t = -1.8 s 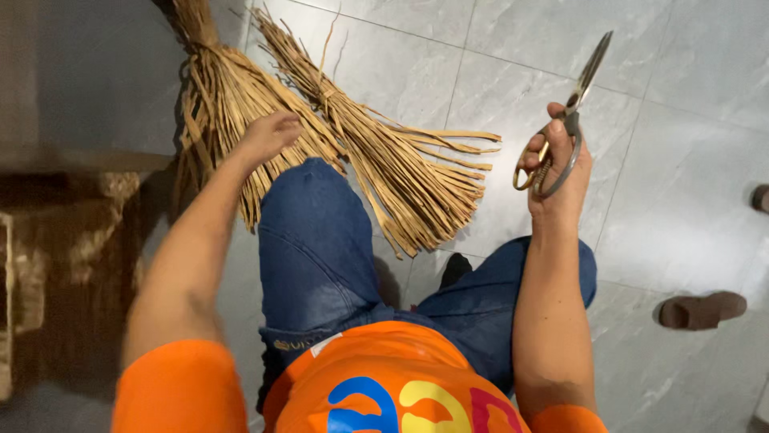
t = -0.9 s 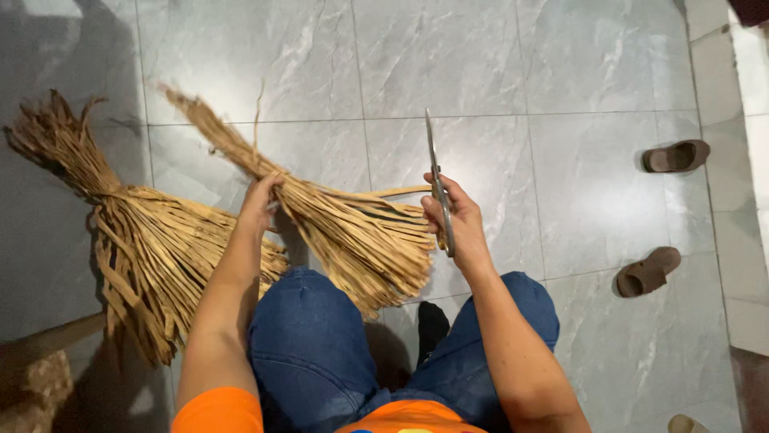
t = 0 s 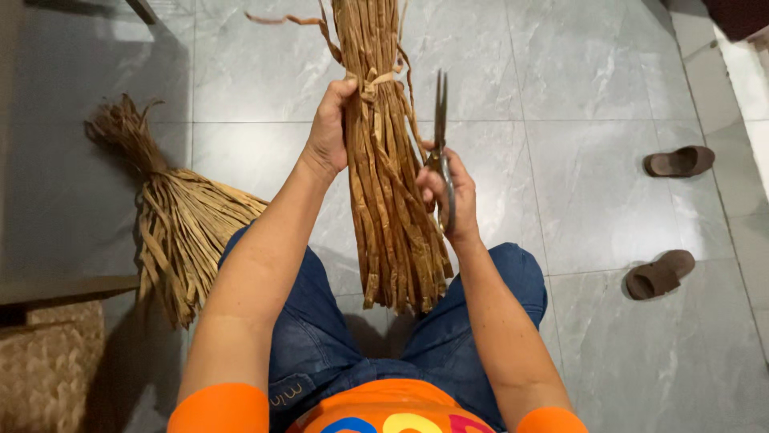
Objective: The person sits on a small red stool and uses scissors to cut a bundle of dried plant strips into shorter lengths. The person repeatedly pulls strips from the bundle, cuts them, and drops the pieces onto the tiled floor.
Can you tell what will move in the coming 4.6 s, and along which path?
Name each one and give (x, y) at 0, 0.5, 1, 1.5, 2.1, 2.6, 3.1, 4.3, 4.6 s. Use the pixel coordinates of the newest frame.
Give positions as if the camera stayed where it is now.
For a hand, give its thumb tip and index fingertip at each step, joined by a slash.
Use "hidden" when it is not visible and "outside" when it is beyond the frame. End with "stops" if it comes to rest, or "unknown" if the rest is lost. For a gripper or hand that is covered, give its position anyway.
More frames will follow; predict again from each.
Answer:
metal scissors: (440, 156) (454, 130) (479, 125) (504, 127) (434, 168) (409, 167) (392, 151) (480, 130) (449, 144)
smaller bundle of dried strips: (380, 138) (413, 154) (396, 168) (384, 162) (393, 154) (393, 144) (391, 156) (368, 155) (365, 152)
curly binding strip: (370, 84) (424, 119) (409, 153) (401, 143) (400, 151) (391, 146) hidden (395, 146) (378, 150)
left hand: (353, 78)/(387, 72) (415, 142)/(424, 122) (409, 172)/(427, 152) (396, 157)/(407, 135) (399, 165)/(424, 138) (397, 116)/(420, 130) (408, 128)/(420, 125) (396, 115)/(389, 123) (381, 107)/(384, 106)
right hand: (427, 172)/(426, 143) (416, 144)/(452, 116) (448, 144)/(456, 119) (458, 140)/(479, 118) (411, 163)/(432, 147) (396, 170)/(418, 146) (396, 174)/(404, 139) (437, 160)/(459, 133) (416, 162)/(434, 141)

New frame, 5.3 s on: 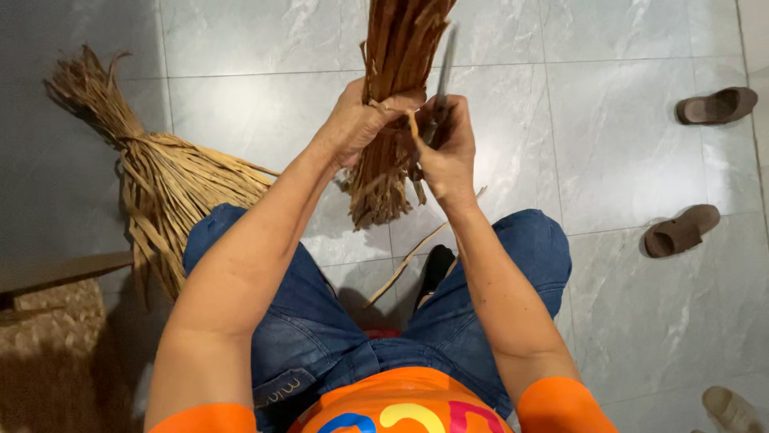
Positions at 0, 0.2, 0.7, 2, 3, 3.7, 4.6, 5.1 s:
metal scissors: (439, 106) (435, 104) (456, 100) (431, 110) (436, 109) (508, 111) (537, 109) (506, 111)
smaller bundle of dried strips: (390, 108) (385, 110) (375, 105) (382, 111) (380, 110) (378, 122) (355, 117) (340, 105)
curly binding strip: (408, 118) (388, 134) (399, 126) (391, 131) (396, 127) (407, 127) (390, 110) (368, 103)
left hand: (414, 101)/(414, 84) (405, 96)/(408, 84) (396, 84)/(386, 73) (413, 92)/(399, 86) (403, 89)/(399, 77) (393, 97)/(401, 83) (375, 81)/(380, 66) (361, 63)/(354, 58)
right hand: (405, 122)/(429, 106) (402, 133)/(420, 110) (428, 128)/(448, 105) (398, 137)/(418, 120) (411, 146)/(425, 115) (465, 117)/(486, 96) (490, 123)/(502, 111) (464, 115)/(480, 114)

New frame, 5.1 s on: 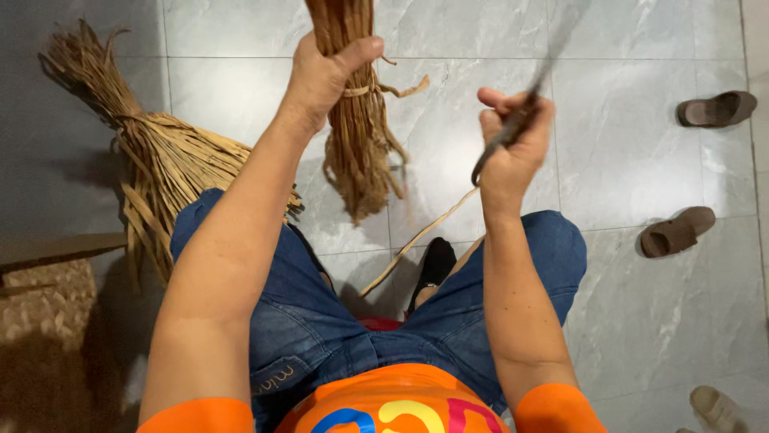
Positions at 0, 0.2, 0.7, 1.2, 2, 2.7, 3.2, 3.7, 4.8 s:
metal scissors: (526, 106) (474, 129) (458, 117) (492, 114) (467, 116) (568, 111) (525, 117) (510, 123) (443, 160)
smaller bundle of dried strips: (353, 90) (379, 89) (401, 95) (355, 97) (366, 103) (146, 94) (251, 129) hidden (286, 159)
curly binding strip: (382, 89) (408, 112) (413, 114) (418, 117) (411, 119) (448, 110) (457, 145) (440, 143) (413, 150)
left hand: (379, 46)/(370, 40) (418, 75)/(401, 57) (426, 121)/(425, 91) (372, 105)/(394, 86) (386, 96)/(393, 80) (266, 100)/(264, 90) (333, 75)/(308, 62) unknown
right hand: (482, 108)/(498, 107) (434, 134)/(459, 122) (430, 118)/(452, 114) (453, 126)/(471, 120) (432, 127)/(445, 113) (538, 127)/(553, 118) (502, 141)/(515, 124) (493, 142)/(504, 125) (442, 177)/(446, 171)

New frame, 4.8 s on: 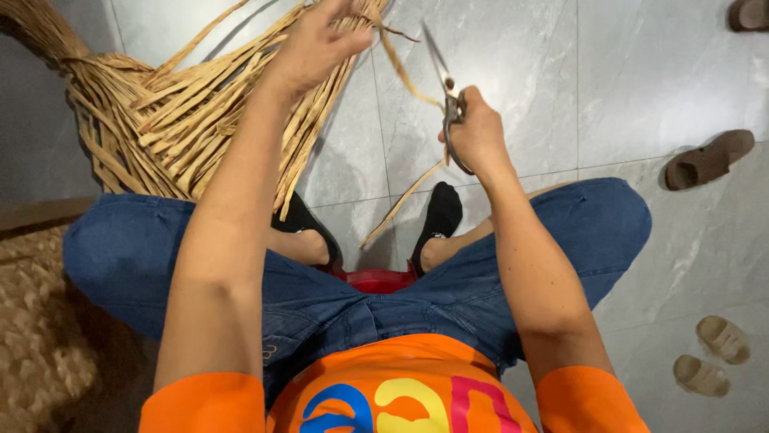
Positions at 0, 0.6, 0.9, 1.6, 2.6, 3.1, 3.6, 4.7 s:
metal scissors: (451, 99) (431, 110) (488, 79) (572, 58) (550, 64) (536, 60) (540, 60) (520, 62)
smaller bundle of dried strips: (264, 102) (279, 80) (279, 72) (272, 51) stops
curly binding strip: (415, 87) (404, 119) stops
single dried strip: (408, 192) (408, 192) (408, 192) (408, 192) (409, 96) (396, 81) stops
handful of dried strips: hidden hidden hidden hidden hidden (325, 72) (342, 76) (353, 66)
left hand: (361, 41)/(356, 12) (304, 159)/(280, 104) (291, 137)/(282, 91) (379, 180)/(383, 167) (379, 167)/(372, 165) (320, 155)/(304, 145) (341, 144)/(329, 142) (365, 105)/(361, 97)
right hand: (449, 120)/(454, 113) (445, 131)/(443, 112) (483, 104)/(492, 84) (541, 77)/(556, 48) (523, 86)/(533, 57) (509, 91)/(522, 58) (511, 90)/(524, 55) (486, 93)/(499, 60)

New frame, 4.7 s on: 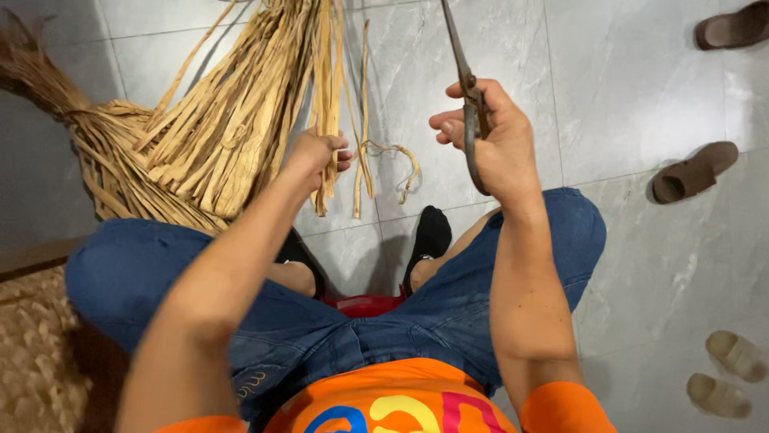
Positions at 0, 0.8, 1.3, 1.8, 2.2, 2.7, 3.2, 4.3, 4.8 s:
metal scissors: (470, 94) (404, 147) (404, 134) (391, 143) (374, 149) (343, 232) (410, 166) (481, 96) (498, 89)
handful of dried strips: (327, 102) (330, 78) (325, 72) (341, 58) (341, 53) (271, 78) (215, 78) (295, 74) (307, 82)
left hand: (342, 137)/(338, 130) (343, 79)/(353, 71) (355, 105)/(363, 101) (360, 114)/(369, 116) (357, 114)/(367, 118) outside outside (325, 74)/(328, 90) (328, 88)/(336, 94)
right hand: (442, 124)/(450, 93) (358, 181)/(382, 158) (375, 152)/(394, 142) (366, 161)/(377, 151) (364, 180)/(368, 152) (344, 257)/(341, 232) (416, 200)/(416, 157) (455, 131)/(461, 96) (471, 120)/(480, 91)

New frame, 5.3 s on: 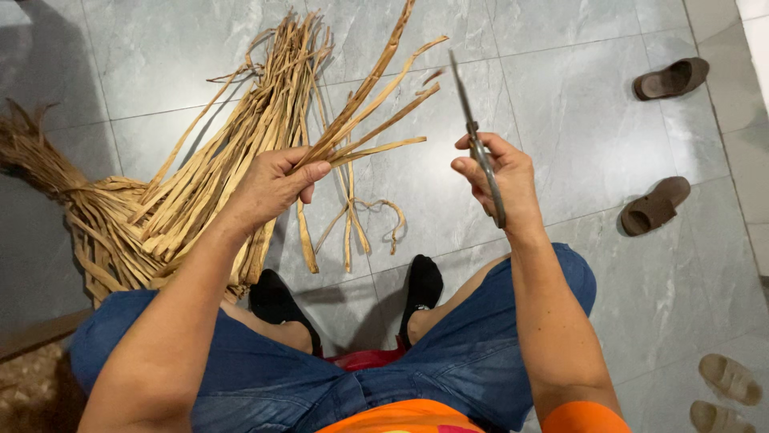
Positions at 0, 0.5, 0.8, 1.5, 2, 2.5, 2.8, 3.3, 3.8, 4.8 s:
metal scissors: (476, 140) (477, 135) (479, 135) (464, 146) (456, 135) (388, 177) (506, 110) (620, 102) (585, 93) (549, 110)
handful of dried strips: (308, 162) (316, 179) (310, 172) (315, 192) (275, 133) (365, 152) (457, 153) (454, 145) (442, 164) (442, 164)
thin dried strip: (341, 183) (341, 183) (341, 183) (341, 183) (341, 183) (341, 183) (341, 183) (341, 183) (341, 183) (337, 149)
left hand: (328, 167)/(329, 178) (337, 183)/(332, 199) (332, 177)/(330, 190) (338, 196)/(337, 207) (275, 90)/(300, 105) (331, 84)/(344, 77) (449, 224)/(445, 177) (465, 170)/(459, 176) (412, 207)/(402, 198) (320, 210)/(312, 207)
right hand: (452, 161)/(459, 146) (457, 153)/(462, 144) (457, 155)/(462, 143) (445, 165)/(449, 146) (415, 167)/(435, 132) (364, 191)/(376, 168) (457, 125)/(476, 113) (593, 103)/(592, 101) (574, 95)/(563, 98) (533, 102)/(528, 103)

